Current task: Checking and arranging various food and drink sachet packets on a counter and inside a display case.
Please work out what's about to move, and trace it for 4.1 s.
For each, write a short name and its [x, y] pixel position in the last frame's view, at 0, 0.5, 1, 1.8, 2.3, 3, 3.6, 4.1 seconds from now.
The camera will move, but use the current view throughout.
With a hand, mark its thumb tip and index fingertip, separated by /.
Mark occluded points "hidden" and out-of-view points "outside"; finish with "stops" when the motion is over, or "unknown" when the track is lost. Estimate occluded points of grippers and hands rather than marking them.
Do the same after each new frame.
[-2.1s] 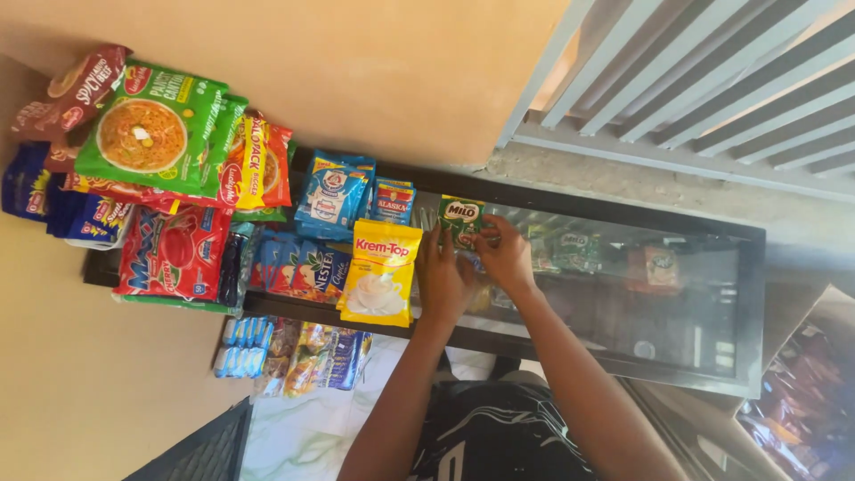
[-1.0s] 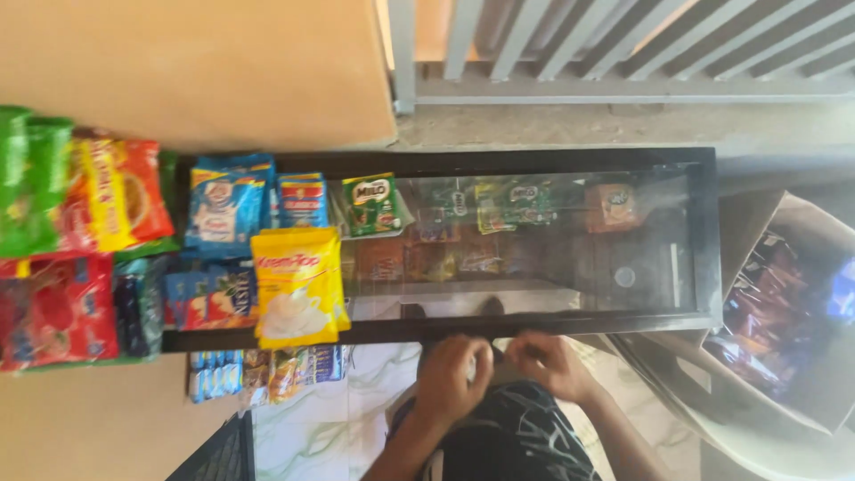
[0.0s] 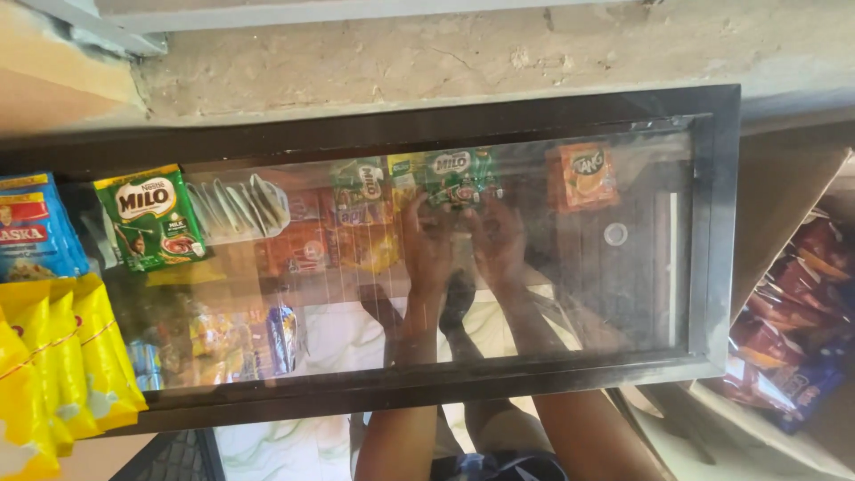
green Milo sachet: [452, 178] [455, 252] [364, 444] hidden hidden hidden outside [97, 253]
left hand: [454, 208]/[427, 190] [448, 278]/[433, 269] [356, 442]/[358, 413] unknown
right hand: [467, 216]/[479, 198] [475, 273]/[481, 268] [389, 470]/[388, 427] unknown

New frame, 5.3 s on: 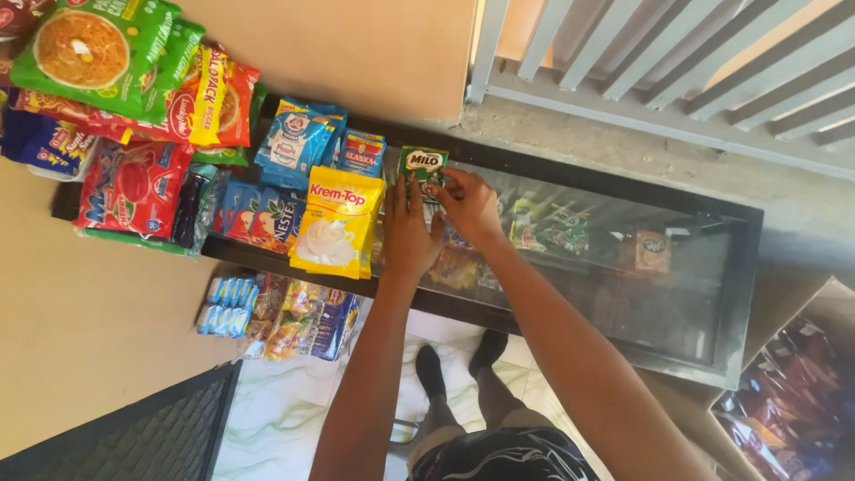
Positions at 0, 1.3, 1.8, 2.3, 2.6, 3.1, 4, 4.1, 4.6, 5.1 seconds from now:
green Milo sachet: hidden [569, 224] [564, 234] [525, 289] [483, 347] [496, 333] hidden hidden hidden [693, 299]
left hand: [438, 216]/[411, 179] [564, 234]/[552, 218] [562, 245]/[549, 230] [524, 299]/[511, 286] [493, 340]/[494, 333] [488, 374]/[490, 352] unknown
right hand: [432, 189]/[445, 169] [578, 248]/[584, 241] [573, 255]/[582, 250] [537, 318]/[545, 314] [505, 373]/[513, 356] [521, 392]/[517, 377] unknown

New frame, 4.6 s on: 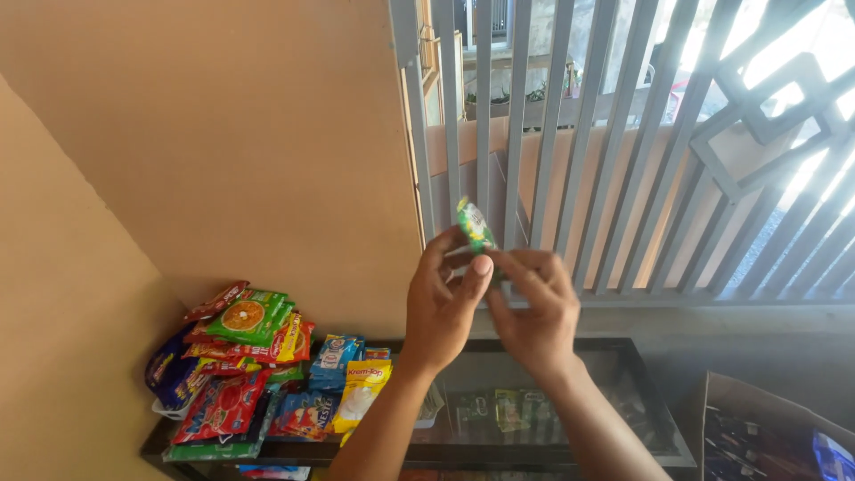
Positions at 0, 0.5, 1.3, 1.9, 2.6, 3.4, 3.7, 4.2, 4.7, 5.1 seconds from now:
green Milo sachet: [476, 230] [480, 275] [435, 350] [415, 341] stops
green Milo sachet: hidden hidden hidden hidden [526, 387] [526, 387] [526, 389] [517, 439] [478, 472] [459, 341]
left hand: [480, 260]/[471, 232] [475, 280]/[478, 273] [421, 359]/[412, 352] [427, 354]/[410, 345] [462, 373]/[463, 377] [524, 388]/[516, 382] [521, 384]/[507, 368] [517, 427]/[509, 430] [477, 444]/[475, 449] [448, 324]/[455, 334]
right hand: [492, 280]/[492, 251] [507, 288]/[503, 273] [443, 360]/[450, 348] [425, 347]/[432, 335] [485, 394]/[484, 395] [537, 398]/[542, 390] [542, 389]/[544, 384] [534, 421]/[537, 420] [492, 463]/[492, 460] [477, 357]/[475, 346]

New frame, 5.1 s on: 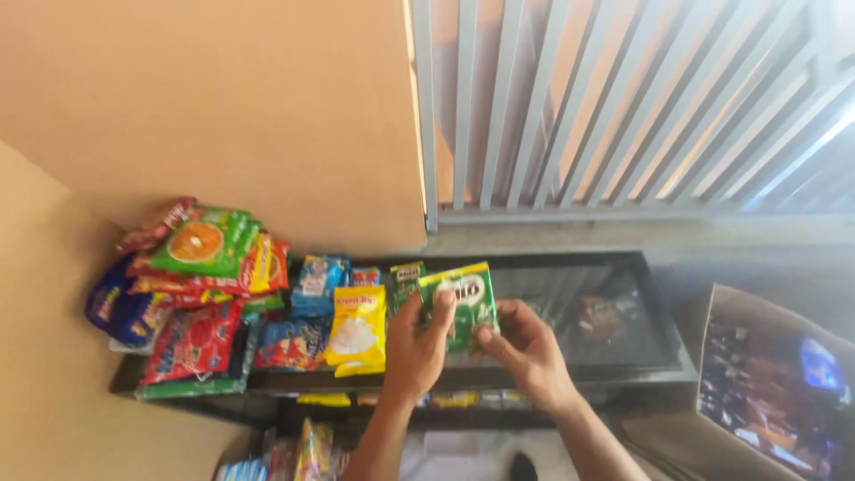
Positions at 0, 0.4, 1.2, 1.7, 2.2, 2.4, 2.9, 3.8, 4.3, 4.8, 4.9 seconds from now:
green Milo sachet: [458, 306] [478, 242] [477, 205] [452, 209] [438, 288] [445, 313] [408, 265] [400, 267] stops
left hand: [450, 300]/[457, 306] [473, 261]/[483, 248] [451, 263]/[468, 246] [467, 311]/[465, 242] [425, 297]/[419, 286] [434, 321]/[420, 310] [413, 273]/[398, 261] [440, 306]/[436, 300] [511, 367]/[507, 363] [516, 297]/[511, 290] [519, 293]/[514, 286]
right hand: [485, 335]/[480, 318] [511, 312]/[509, 274] [515, 283]/[567, 205] [475, 306]/[489, 270] [459, 307]/[462, 282] [456, 321]/[461, 304] [421, 269]/[423, 260] [446, 310]/[446, 314] [526, 373]/[522, 369] [528, 307]/[528, 300] [527, 317]/[532, 312]

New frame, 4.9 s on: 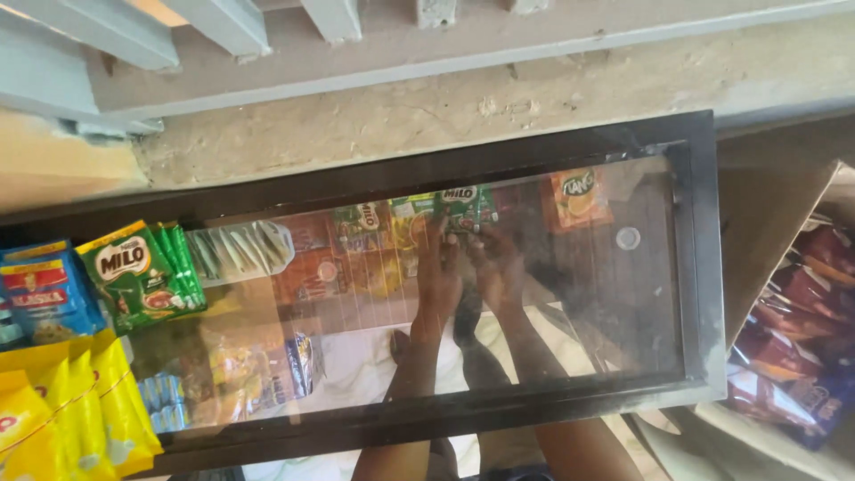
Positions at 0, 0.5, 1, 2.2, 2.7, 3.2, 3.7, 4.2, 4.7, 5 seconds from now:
green Milo sachet: [460, 207] [448, 269] [362, 449] hidden hidden hidden outside [174, 359] [134, 223] [129, 221]
left hand: [452, 235]/[447, 209] [429, 286]/[421, 266] [338, 480]/[353, 456] unknown
right hand: [472, 241]/[481, 227] [471, 289]/[475, 275] outside unknown

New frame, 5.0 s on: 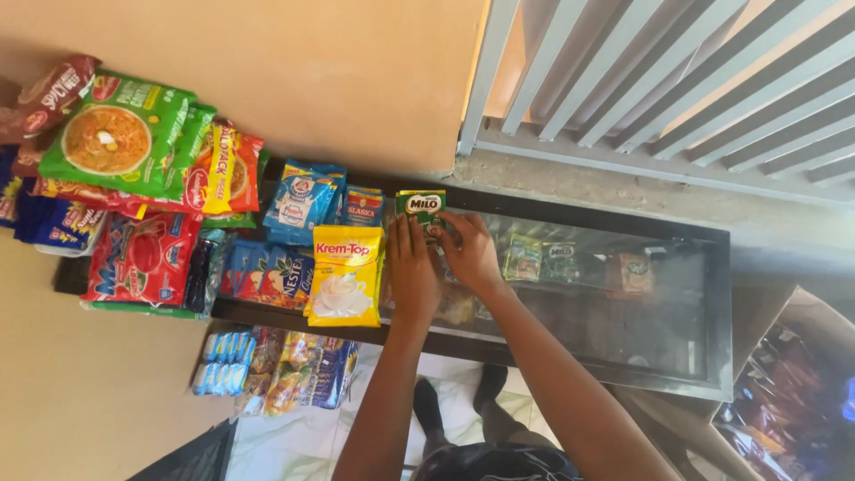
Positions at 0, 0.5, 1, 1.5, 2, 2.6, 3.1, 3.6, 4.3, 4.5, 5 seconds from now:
green Milo sachet: [561, 261] [561, 261] [561, 261] [552, 264] [557, 276] [493, 383] [491, 334] [719, 281] outside outside [707, 230]
left hand: [428, 245]/[412, 220] [480, 292]/[476, 281] [538, 369]/[533, 365] [572, 270]/[566, 250] [579, 283]/[572, 266] [503, 365]/[506, 369] [486, 434]/[503, 405] unknown
right hand: [438, 230]/[441, 213] [487, 297]/[487, 291] [562, 376]/[558, 366] [600, 279]/[591, 266] [586, 284]/[592, 280] [530, 396]/[529, 382] [536, 456]/[529, 428] unknown

